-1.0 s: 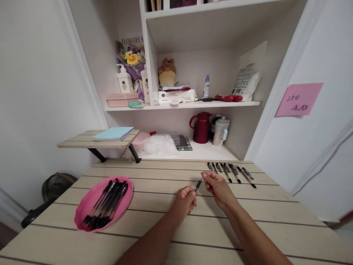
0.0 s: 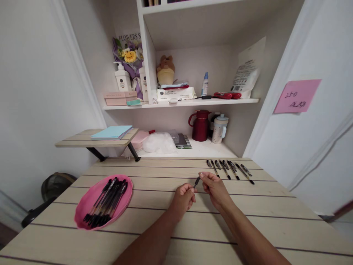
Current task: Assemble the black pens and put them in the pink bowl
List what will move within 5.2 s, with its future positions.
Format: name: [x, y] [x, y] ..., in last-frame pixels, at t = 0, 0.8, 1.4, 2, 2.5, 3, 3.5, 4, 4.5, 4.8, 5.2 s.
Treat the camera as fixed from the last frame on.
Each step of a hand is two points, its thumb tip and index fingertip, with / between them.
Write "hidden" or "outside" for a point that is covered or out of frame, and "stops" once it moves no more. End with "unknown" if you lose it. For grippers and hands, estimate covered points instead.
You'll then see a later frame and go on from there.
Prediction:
clear pen cap with black clip: [209, 163] [209, 163] [209, 163] [209, 163] [209, 163] [209, 163] [203, 166] [198, 169] [207, 164] [202, 169] [197, 174]
right hand: [200, 175]/[201, 176] [199, 176]/[197, 176] [199, 176]/[199, 178] [199, 177]/[199, 178] [200, 177]/[198, 177] [199, 179]/[199, 180] [207, 164]/[205, 162] [199, 173]/[199, 175] [205, 167]/[207, 166] [199, 173]/[200, 171] [194, 178]/[195, 178]

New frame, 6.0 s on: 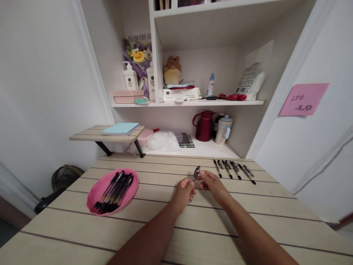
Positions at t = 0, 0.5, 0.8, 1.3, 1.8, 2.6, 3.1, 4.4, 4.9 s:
black pen: [194, 181] [182, 174] [119, 170] [110, 184] hidden hidden hidden hidden hidden
black pen: [217, 169] [217, 169] [217, 169] [217, 169] [217, 169] [188, 175] [190, 179] [203, 181] [203, 181]
clear pen cap with black clip: [196, 172] [186, 167] [123, 164] hidden hidden hidden hidden hidden hidden
left hand: [194, 183]/[195, 186] [181, 180]/[181, 178] [120, 175]/[123, 176] [110, 183]/[111, 183] [199, 192]/[201, 193] [194, 172]/[196, 174] [195, 173]/[194, 176] [207, 182]/[209, 184] [207, 182]/[209, 184]
right hand: [200, 173]/[199, 178] [203, 191]/[206, 197] [203, 191]/[206, 196] [203, 190]/[204, 195] [211, 176]/[212, 180] [197, 182]/[196, 182] [220, 165]/[222, 166] [211, 164]/[211, 166] [210, 165]/[210, 168]

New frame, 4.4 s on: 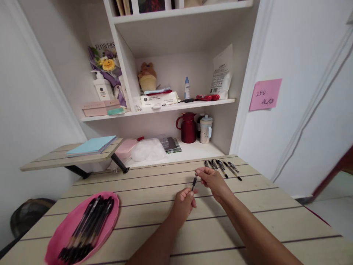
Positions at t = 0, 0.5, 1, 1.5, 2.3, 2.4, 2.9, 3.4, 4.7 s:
clear pen cap with black clip: [207, 164] [207, 164] [207, 164] [207, 164] [207, 164] [207, 164] [207, 164] [207, 164] [198, 168]
right hand: [196, 171]/[196, 173] [195, 173]/[196, 175] [195, 174]/[198, 177] [195, 175]/[193, 173] [194, 176]/[193, 176] [193, 177]/[197, 179] [193, 176]/[194, 176] [196, 178]/[195, 177] [197, 171]/[197, 173]

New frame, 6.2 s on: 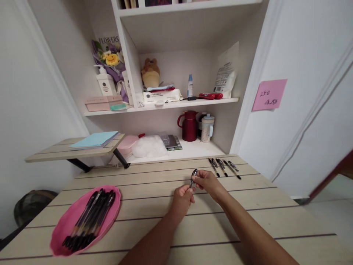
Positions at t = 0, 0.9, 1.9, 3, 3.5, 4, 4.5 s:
black pen: [191, 185] [111, 188] hidden hidden hidden hidden hidden
black pen: [214, 168] [214, 168] [214, 168] [180, 187] [182, 187] [196, 189] [196, 191]
clear pen cap with black clip: [194, 174] [114, 182] hidden hidden hidden hidden hidden
left hand: [193, 189]/[195, 192] [112, 193]/[115, 192] [144, 205]/[147, 208] [186, 182]/[188, 187] [188, 183]/[190, 188] [200, 192]/[201, 194] [200, 193]/[201, 195]
right hand: [191, 177]/[198, 181] [201, 203]/[206, 208] [213, 176]/[215, 177] [217, 162]/[216, 160] [218, 168]/[214, 167] [213, 169]/[212, 172] [206, 172]/[206, 176]

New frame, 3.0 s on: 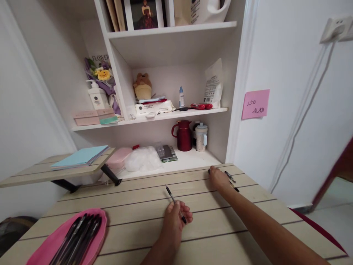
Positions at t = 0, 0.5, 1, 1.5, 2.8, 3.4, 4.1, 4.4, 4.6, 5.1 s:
black pen: [176, 205] [178, 205] [193, 207] [194, 209] [193, 209] [193, 209] [195, 209] [194, 207] [192, 204] [192, 204]
clear pen cap with black clip: [210, 172] [210, 172] [210, 172] [210, 172] [210, 172] [210, 172] [210, 172] [210, 172] [208, 175] [201, 183]
small silver pen tip: hidden hidden [207, 189] [202, 192] [200, 195] [200, 195] [201, 197] [199, 193] [196, 190] [195, 189]
left hand: [181, 200]/[183, 206] [182, 202]/[185, 207] [195, 212]/[198, 215] [196, 213]/[198, 215] [195, 214]/[197, 215] [195, 214]/[198, 216] [195, 214]/[198, 216] [194, 212]/[197, 214] [192, 209]/[195, 212] [192, 209]/[194, 211]
right hand: [213, 174]/[213, 172] [215, 181]/[211, 179] [208, 184]/[208, 187] [201, 188]/[202, 193] [199, 196]/[198, 195] [199, 197]/[198, 195] [200, 197]/[199, 197] [200, 197]/[198, 192] [207, 176]/[209, 177] [204, 188]/[203, 188]

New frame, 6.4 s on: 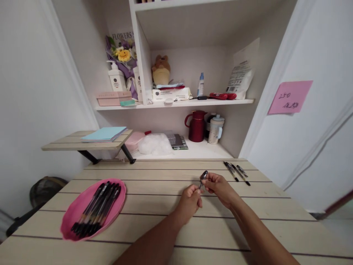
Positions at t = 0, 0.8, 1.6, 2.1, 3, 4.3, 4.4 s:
black pen: [199, 188] [199, 189] [201, 191] [204, 192] [167, 206] hidden hidden
clear pen cap with black clip: [204, 176] [203, 178] [205, 183] [209, 187] [172, 201] hidden hidden
left hand: [201, 190]/[203, 194] [200, 193]/[203, 195] [200, 196]/[204, 197] [204, 197]/[210, 192] [164, 216]/[170, 201] [101, 186]/[104, 179] [127, 187]/[132, 180]
right hand: [201, 182]/[205, 183] [202, 181]/[203, 185] [204, 177]/[204, 178] [212, 177]/[208, 174] [185, 190]/[182, 190] [238, 183]/[238, 187] [235, 179]/[235, 182]

